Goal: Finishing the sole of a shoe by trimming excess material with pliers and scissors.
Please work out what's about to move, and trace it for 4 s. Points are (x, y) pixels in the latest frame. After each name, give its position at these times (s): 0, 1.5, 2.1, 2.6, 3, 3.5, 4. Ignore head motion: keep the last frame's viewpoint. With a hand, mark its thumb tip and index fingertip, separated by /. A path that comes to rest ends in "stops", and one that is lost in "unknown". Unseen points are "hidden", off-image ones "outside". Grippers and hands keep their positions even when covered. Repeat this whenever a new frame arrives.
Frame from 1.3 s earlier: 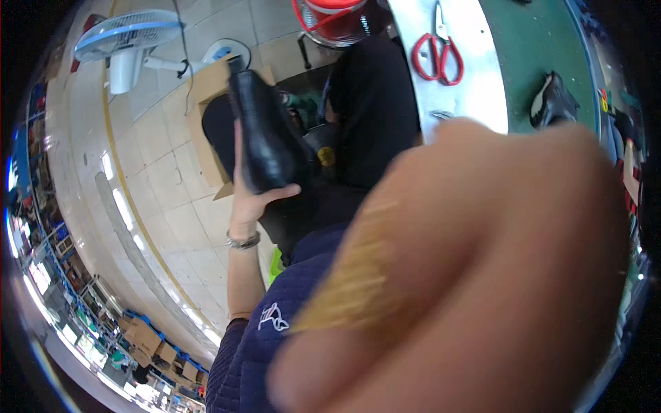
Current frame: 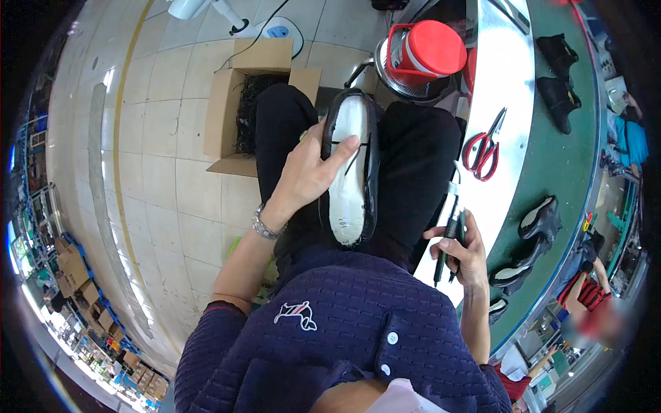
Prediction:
black ankle boot with white insole: (350, 168) (350, 165) (349, 174) (349, 174) (343, 204) (361, 165) (356, 164)
green-handled lasting pliers: (451, 229) (374, 111) (475, 186) hidden hidden hidden (481, 222)
red-handled scissors: (485, 147) (485, 147) (485, 147) (482, 143) (480, 140) (439, 187) (399, 220)
left hand: (355, 142)/(334, 116) (336, 116)/(338, 104) (359, 159)/(361, 126) outside (323, 134)/(335, 105) (372, 154)/(374, 134) (345, 150)/(344, 144)
right hand: (445, 234)/(450, 206) (392, 143)/(380, 90) (461, 199)/(483, 179) (480, 165)/(494, 156) (479, 149)/(480, 147) (445, 187)/(413, 185) (418, 218)/(390, 245)

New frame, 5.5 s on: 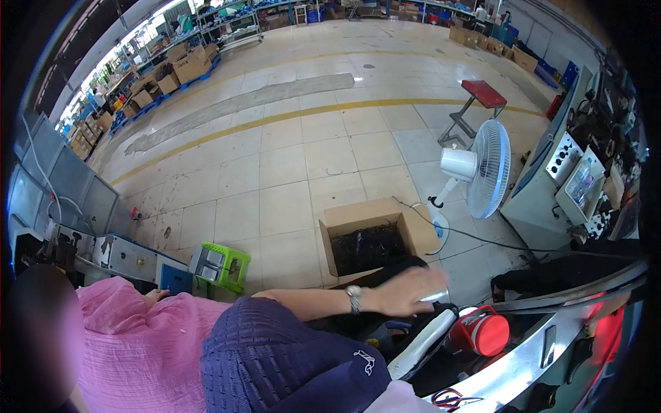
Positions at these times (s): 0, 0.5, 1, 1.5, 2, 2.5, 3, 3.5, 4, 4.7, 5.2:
black ankle boot with white insole: (423, 343) (462, 350) (452, 340) (444, 343) (449, 345) (451, 333) (457, 340) (459, 337) (459, 343) (454, 331) (466, 334)
green-handled lasting pliers: outside outside (457, 386) (460, 379) (477, 371) (481, 360) (487, 365) (476, 357) (492, 351) (469, 340) (466, 345)
left hand: (425, 310)/(442, 286) (468, 356)/(468, 348) (468, 346)/(472, 333) (434, 356)/(466, 346) (439, 356)/(467, 345) (447, 351)/(468, 338) (453, 357)/(462, 348) (458, 348)/(465, 338) (450, 345)/(456, 340) (451, 341)/(462, 332) (451, 338)/(461, 324)
right hand: outside outside (451, 387)/(467, 374) (451, 386)/(470, 371) (471, 372)/(489, 362) (474, 365)/(495, 350) (474, 367)/(492, 352) (467, 372)/(487, 354) (472, 365)/(494, 348) (457, 360)/(479, 341) (463, 353)/(488, 335)

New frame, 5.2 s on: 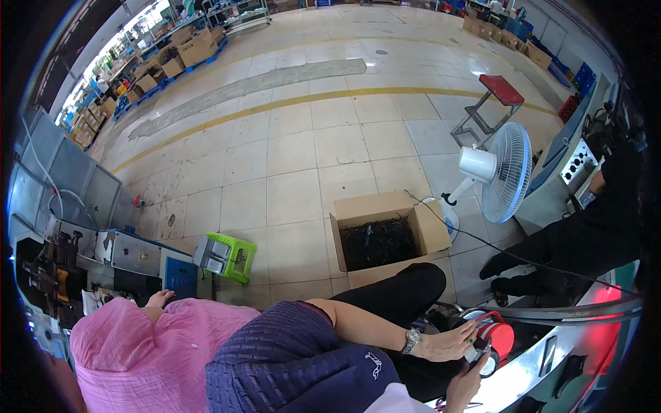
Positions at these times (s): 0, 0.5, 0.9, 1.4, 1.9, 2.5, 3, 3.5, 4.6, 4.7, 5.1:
black ankle boot with white insole: (473, 343) (474, 346) (471, 344) (460, 353) (427, 327) (422, 342) stops
green-handled lasting pliers: (475, 358) (487, 355) (480, 346) (494, 363) (437, 360) (424, 350) (448, 351) (450, 338) (428, 363) (417, 360) (435, 348)
left hand: (459, 347)/(469, 333) (454, 348)/(466, 335) (443, 341)/(468, 325) (436, 345)/(478, 320) (422, 317)/(421, 307) (402, 334)/(414, 324) (432, 337)/(436, 322) (432, 339)/(437, 322) (415, 327)/(424, 326) (417, 329)/(424, 326) (411, 345)/(424, 322)
right hand: (470, 362)/(495, 347) (468, 364)/(492, 351) (465, 359)/(486, 344) (476, 375)/(493, 363) (417, 376)/(438, 356) (410, 374)/(425, 345) (436, 372)/(452, 339) (442, 357)/(453, 329) (423, 382)/(413, 352) (419, 382)/(413, 351) (420, 369)/(434, 339)

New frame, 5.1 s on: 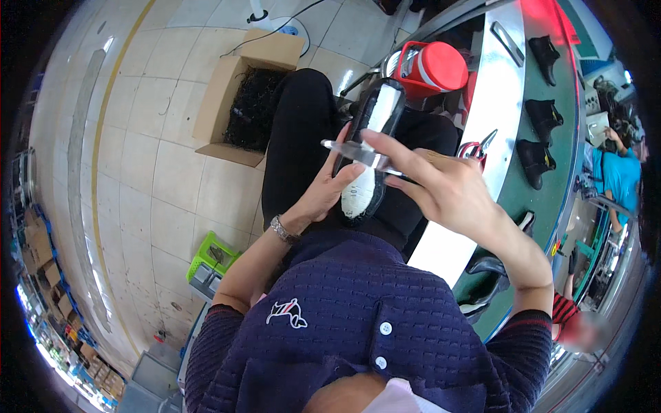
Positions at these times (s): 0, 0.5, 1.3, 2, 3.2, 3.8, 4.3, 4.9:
black ankle boot with white insole: (370, 151) (371, 144) (370, 146) (374, 141) (376, 157) (411, 159) (528, 219) (534, 185)
green-handled lasting pliers: (374, 161) (351, 193) (344, 213) (354, 186) (468, 182) (465, 228) stops
left hand: (361, 166)/(349, 127) (362, 206)/(346, 146) (361, 208)/(363, 184) (350, 212)/(360, 192) (384, 186)/(368, 122) (387, 214)/(396, 137) (449, 232)/(463, 182) (408, 207)/(417, 179)
right hand: (396, 184)/(366, 147) (380, 197)/(347, 163) (387, 207)/(347, 180) (382, 207)/(342, 172) (463, 188)/(464, 175) (422, 233)/(449, 203) (516, 234)/(524, 235) (535, 177)/(534, 181)

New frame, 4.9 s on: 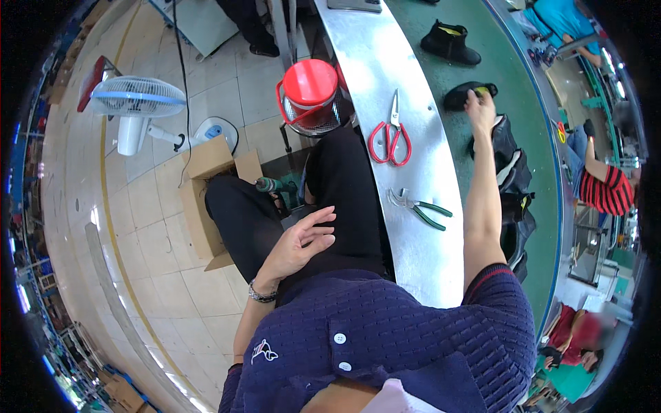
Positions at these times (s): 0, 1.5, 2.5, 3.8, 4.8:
black ankle boot with white insole: (470, 96) (444, 49) stops
green-handled lasting pliers: (418, 209) (372, 215) (260, 191) (375, 142) (432, 182)
red-handled scissors: (391, 133) (391, 133) (391, 133) (391, 133) (329, 193)
left hand: (330, 242)/(329, 209) (257, 205)/(255, 194) (241, 199)/(238, 182) (238, 197)/(240, 173) (258, 221)/(245, 209)
right hand: (465, 88)/(468, 91) (376, 212)/(377, 187) (286, 210)/(274, 172) (374, 168)/(383, 130) (353, 205)/(341, 200)

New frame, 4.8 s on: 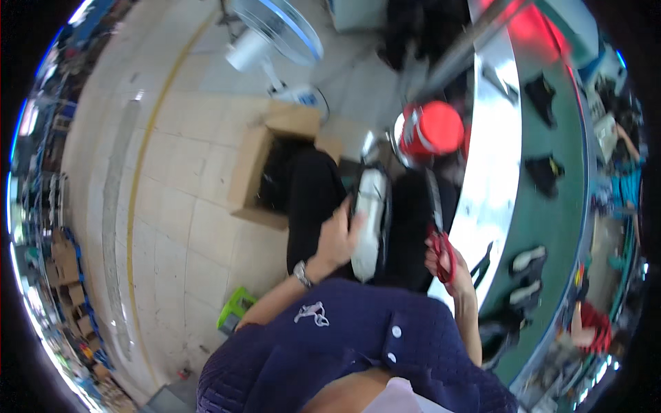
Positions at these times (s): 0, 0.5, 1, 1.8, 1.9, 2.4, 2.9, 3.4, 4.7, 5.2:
black ankle boot with white insole: (369, 222) (372, 230) (374, 228) (365, 226) (365, 226) (376, 217) (363, 162) (380, 161) (415, 187) (413, 184)
green-handled lasting pliers: (478, 266) (478, 266) (478, 266) (478, 266) (478, 266) (480, 263) (465, 269) (477, 264) (453, 201) (469, 168)
red-handled scissors: (439, 235) (403, 268) (406, 263) (469, 219) stops
left hand: (362, 216)/(350, 196) (362, 220)/(352, 201) (367, 219)/(345, 188) (266, 163)/(262, 150) (270, 162)/(260, 142) (398, 203)/(396, 181) (392, 165)/(372, 146) (389, 162)/(387, 145) (414, 206)/(425, 171) (419, 203)/(425, 174)
right hand: (445, 254)/(429, 243) (413, 270)/(394, 292) (399, 275)/(404, 290) (462, 238)/(477, 230) (465, 249)/(485, 242) (464, 267)/(480, 262) (456, 277)/(465, 274) (463, 273)/(476, 270) (449, 214)/(453, 187) (460, 190)/(465, 161)

